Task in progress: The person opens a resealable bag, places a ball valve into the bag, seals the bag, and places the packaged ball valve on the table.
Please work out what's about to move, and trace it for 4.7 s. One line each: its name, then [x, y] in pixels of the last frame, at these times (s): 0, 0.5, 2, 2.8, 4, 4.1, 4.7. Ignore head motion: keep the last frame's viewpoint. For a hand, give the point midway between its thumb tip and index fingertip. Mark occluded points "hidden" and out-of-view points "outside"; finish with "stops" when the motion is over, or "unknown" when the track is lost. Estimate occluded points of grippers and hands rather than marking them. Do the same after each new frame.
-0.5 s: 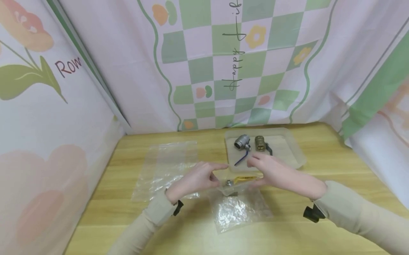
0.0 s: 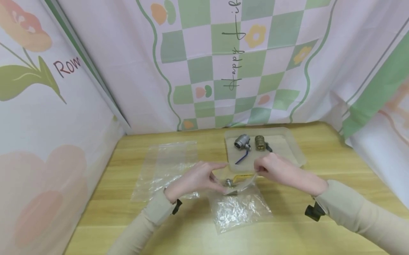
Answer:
clear resealable plastic bag: [236, 198] [236, 195] [232, 189] stops
brass ball valve with yellow handle: [230, 187] [229, 187] [228, 197] [226, 198] [226, 201] stops
left hand: [235, 177] [226, 170] [217, 163] [216, 161] [218, 160] [218, 160] [224, 161]
right hand: [267, 173] [262, 168] [266, 157] stops

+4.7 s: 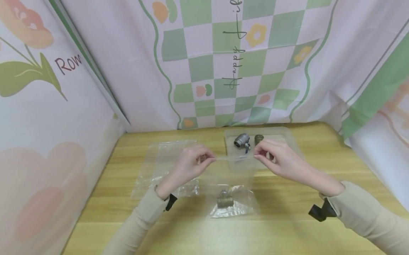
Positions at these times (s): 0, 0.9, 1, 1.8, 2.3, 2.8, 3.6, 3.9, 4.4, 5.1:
left hand: [223, 160] [228, 161] [228, 160] [234, 160] [234, 159] [234, 158] [234, 159] [234, 160] [236, 162] [223, 162]
right hand: [264, 157] [261, 158] [261, 158] [258, 160] [257, 160] [254, 159] [248, 160] [245, 161] stops

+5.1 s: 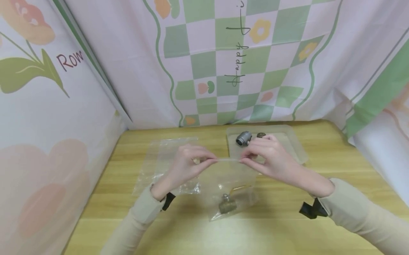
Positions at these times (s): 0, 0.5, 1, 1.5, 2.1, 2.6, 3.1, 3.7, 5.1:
clear resealable plastic bag: [230, 186] [230, 185] [229, 183] [229, 182] [229, 182] [230, 184] [232, 185] [234, 185] [228, 176]
left hand: [226, 161] [214, 158] [210, 156] [209, 155] [213, 153] [216, 154] [224, 157] [228, 158] [213, 145]
right hand: [248, 161] [259, 159] [265, 155] [269, 155] [270, 153] [268, 163] [268, 162] [260, 183] [254, 187]

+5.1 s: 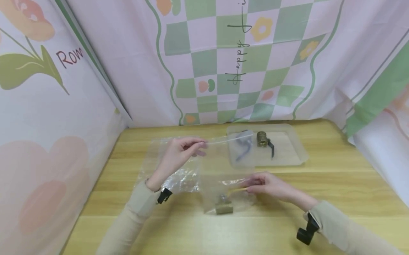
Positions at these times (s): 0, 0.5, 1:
clear resealable plastic bag: [228, 174] [235, 177] [246, 180]
brass ball valve with yellow handle: [224, 206] [234, 211] [246, 215]
left hand: [214, 143] [219, 143] [228, 146]
right hand: [254, 186] [264, 192] [277, 194]

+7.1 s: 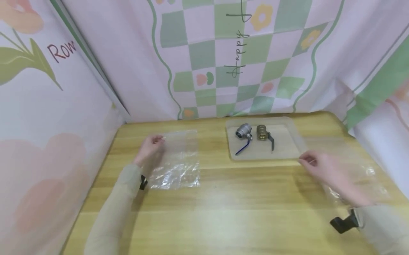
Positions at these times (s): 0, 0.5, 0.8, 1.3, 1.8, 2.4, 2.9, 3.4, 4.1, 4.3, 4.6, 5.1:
clear resealable plastic bag: [177, 160] [177, 160] [177, 160] [177, 160] [177, 160] [175, 159] [177, 159] [180, 161] [201, 170] [209, 174] [221, 181] [228, 189]
left hand: [171, 139] [166, 138] [165, 138] [166, 137] [169, 138] [172, 134] [172, 135] [172, 135] [188, 143] [194, 147] [204, 151] [216, 161]
right hand: [307, 161] [258, 169] [237, 171] [217, 166] [210, 165] [208, 165] [208, 165] [209, 166] [232, 175] [240, 178] [251, 183] [262, 171]

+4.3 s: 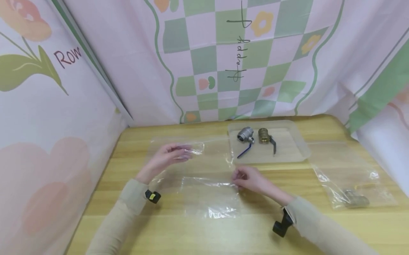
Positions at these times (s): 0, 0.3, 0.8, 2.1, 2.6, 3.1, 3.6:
clear resealable plastic bag: [210, 177] [222, 184] [230, 192] [230, 197] stops
left hand: [196, 150] [205, 154] [218, 164] [224, 173] [225, 175] stops
right hand: [242, 181] [253, 186] [263, 174] [257, 171] stops

